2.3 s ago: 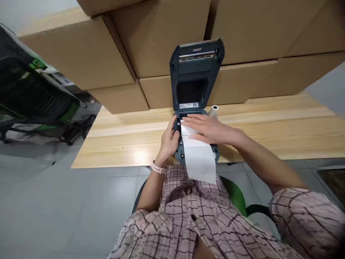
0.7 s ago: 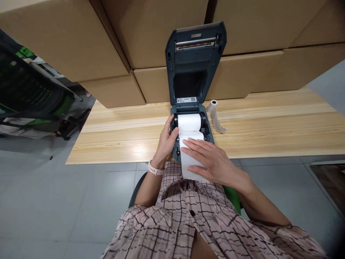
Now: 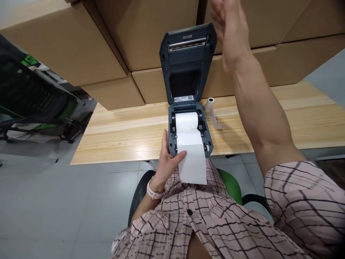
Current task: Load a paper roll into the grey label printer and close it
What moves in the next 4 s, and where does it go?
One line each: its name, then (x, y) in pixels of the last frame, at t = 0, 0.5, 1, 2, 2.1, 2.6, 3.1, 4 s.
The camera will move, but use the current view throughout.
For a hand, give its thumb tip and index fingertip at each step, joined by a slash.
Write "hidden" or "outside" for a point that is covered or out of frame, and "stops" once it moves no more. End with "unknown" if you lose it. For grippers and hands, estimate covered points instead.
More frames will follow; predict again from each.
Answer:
grey label printer: (187, 101) (190, 122) (190, 127) (189, 126) (190, 125) (190, 128) (190, 126) (191, 105)
left hand: (186, 150)/(165, 128) (186, 159)/(161, 131) (182, 138)/(167, 119) unknown
right hand: outside (219, 128)/(195, 117) (209, 149)/(196, 134) (213, 144)/(195, 139) (207, 147)/(190, 138) (186, 133)/(182, 128) (204, 129)/(202, 109) (224, 92)/(214, 61)

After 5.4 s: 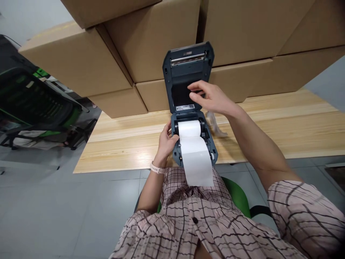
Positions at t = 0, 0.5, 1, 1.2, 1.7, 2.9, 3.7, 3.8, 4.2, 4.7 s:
large white label roll: (189, 129) (190, 131) (225, 127) (245, 125) (222, 125) stops
small white paper roll: (210, 114) (210, 114) (210, 114) (210, 114) (212, 111) (185, 139) (190, 137) stops
left hand: (178, 137)/(175, 120) (177, 137)/(178, 120) (178, 137)/(175, 119) (177, 137)/(175, 119) (178, 137)/(175, 119) (179, 136)/(175, 118) (182, 131)/(175, 118) (183, 131)/(175, 118) (183, 131)/(175, 118) (193, 151)/(173, 130)
right hand: (189, 97)/(186, 92) (183, 139)/(182, 129) unknown

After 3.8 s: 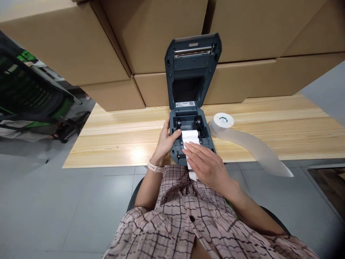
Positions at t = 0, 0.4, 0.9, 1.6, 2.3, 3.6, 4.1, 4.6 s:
grey label printer: (188, 105) (188, 105) (189, 106) (198, 127) (191, 134) (193, 134) (196, 115) (188, 106)
left hand: (181, 128)/(174, 114) (182, 128)/(174, 114) (191, 149)/(171, 127) (190, 166)/(159, 134) (183, 148)/(169, 130) (172, 158)/(168, 140) (171, 127)/(165, 114) (182, 129)/(174, 117)
right hand: (189, 158)/(179, 150) (187, 160)/(178, 150) (207, 167)/(195, 161) (244, 122)/(198, 110) (205, 145)/(193, 142) (211, 156)/(205, 138) (235, 93)/(222, 60) (210, 70)/(214, 63)

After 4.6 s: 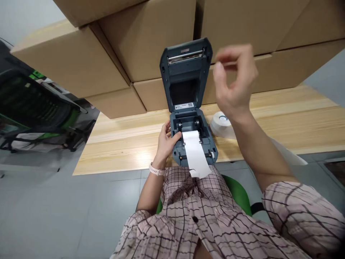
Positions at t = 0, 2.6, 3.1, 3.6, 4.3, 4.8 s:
large white label roll: (222, 123) (222, 123) (221, 124) (217, 118) (185, 129) (186, 129)
left hand: (182, 131)/(174, 119) (175, 134)/(173, 117) stops
right hand: (203, 73)/(206, 66) (241, 130)/(231, 124) (222, 134)/(209, 121) (209, 131)/(196, 116) (190, 142)/(181, 130) (197, 161)/(191, 156)

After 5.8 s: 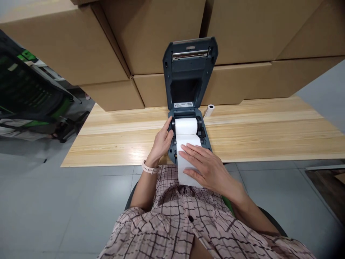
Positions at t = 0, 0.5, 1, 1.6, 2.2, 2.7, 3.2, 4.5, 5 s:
grey label printer: (186, 106) (186, 106) (192, 120) (189, 134) (190, 135) (189, 135) (189, 134) (186, 108) (186, 106)
left hand: (174, 128)/(173, 115) (188, 155)/(164, 134) (167, 152)/(151, 134) (180, 143)/(167, 126) (190, 177)/(187, 180) (172, 163)/(173, 174) (180, 161)/(166, 141) (174, 133)/(169, 114) (172, 133)/(169, 112)
right hand: (183, 169)/(177, 153) (225, 88)/(223, 69) (245, 111)/(209, 91) (215, 158)/(194, 145) (217, 154)/(198, 146) (199, 154)/(189, 143) (216, 153)/(210, 134) (203, 69)/(207, 50) (178, 136)/(176, 124)

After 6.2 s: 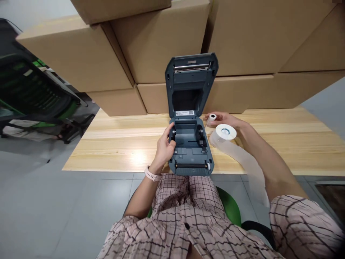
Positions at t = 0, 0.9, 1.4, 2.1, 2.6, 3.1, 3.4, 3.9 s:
small white paper roll: (211, 119) (184, 141) (184, 143) (186, 143) stops
left hand: (174, 143)/(174, 123) (175, 141)/(174, 123) (175, 141)/(174, 123) (178, 139)/(174, 123) (180, 137)/(174, 122) stops
right hand: (208, 124)/(206, 116) (183, 147)/(177, 140) (191, 180)/(178, 155) (203, 173)/(181, 163) (200, 174)/(182, 163) (207, 177)/(182, 164) (205, 177)/(183, 164) (199, 174)/(184, 165)

